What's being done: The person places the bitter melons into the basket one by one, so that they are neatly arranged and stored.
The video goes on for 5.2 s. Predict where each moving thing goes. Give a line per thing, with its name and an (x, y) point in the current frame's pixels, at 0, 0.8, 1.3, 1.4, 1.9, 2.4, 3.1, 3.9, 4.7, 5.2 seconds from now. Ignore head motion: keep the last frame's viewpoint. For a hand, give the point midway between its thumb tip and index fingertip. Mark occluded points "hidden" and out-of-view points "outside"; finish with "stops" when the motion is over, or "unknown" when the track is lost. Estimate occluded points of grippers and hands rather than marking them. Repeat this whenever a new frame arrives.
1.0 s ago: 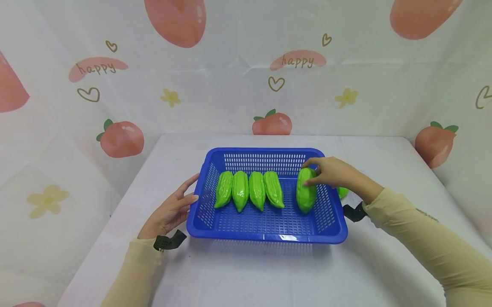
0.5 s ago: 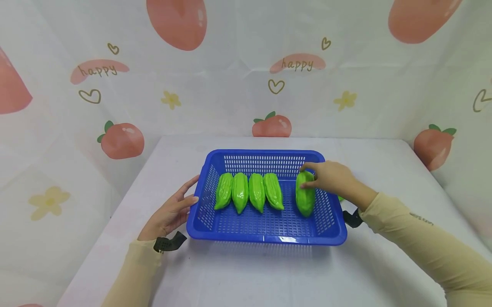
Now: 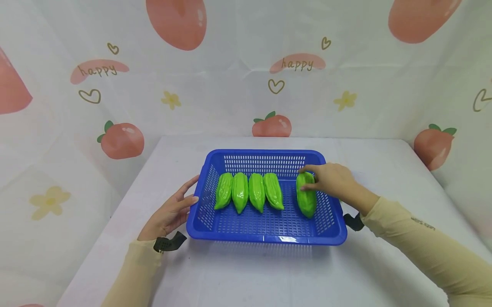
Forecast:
green bitter melon: (340, 192) (340, 192) (340, 192) (340, 192) (340, 192) (340, 192) (340, 192) (339, 181) (340, 174) (349, 150)
right hand: (300, 183) (303, 185) (304, 183) (304, 181) (317, 161) (342, 143) (347, 153) (339, 167) (341, 162) (355, 142)

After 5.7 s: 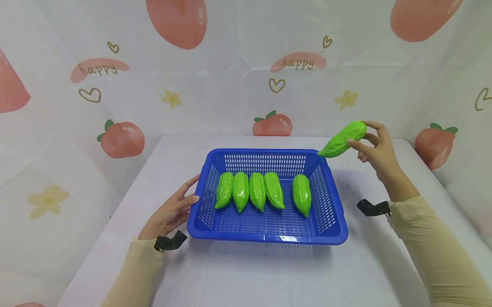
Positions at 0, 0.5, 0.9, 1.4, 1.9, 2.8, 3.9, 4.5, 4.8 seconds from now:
green bitter melon: (343, 139) (315, 159) (306, 171) (299, 176) (290, 178) (289, 185) (289, 189) stops
right hand: (355, 132) (324, 149) (311, 159) (302, 163) (290, 166) (286, 173) (286, 176) (287, 181) (287, 182)

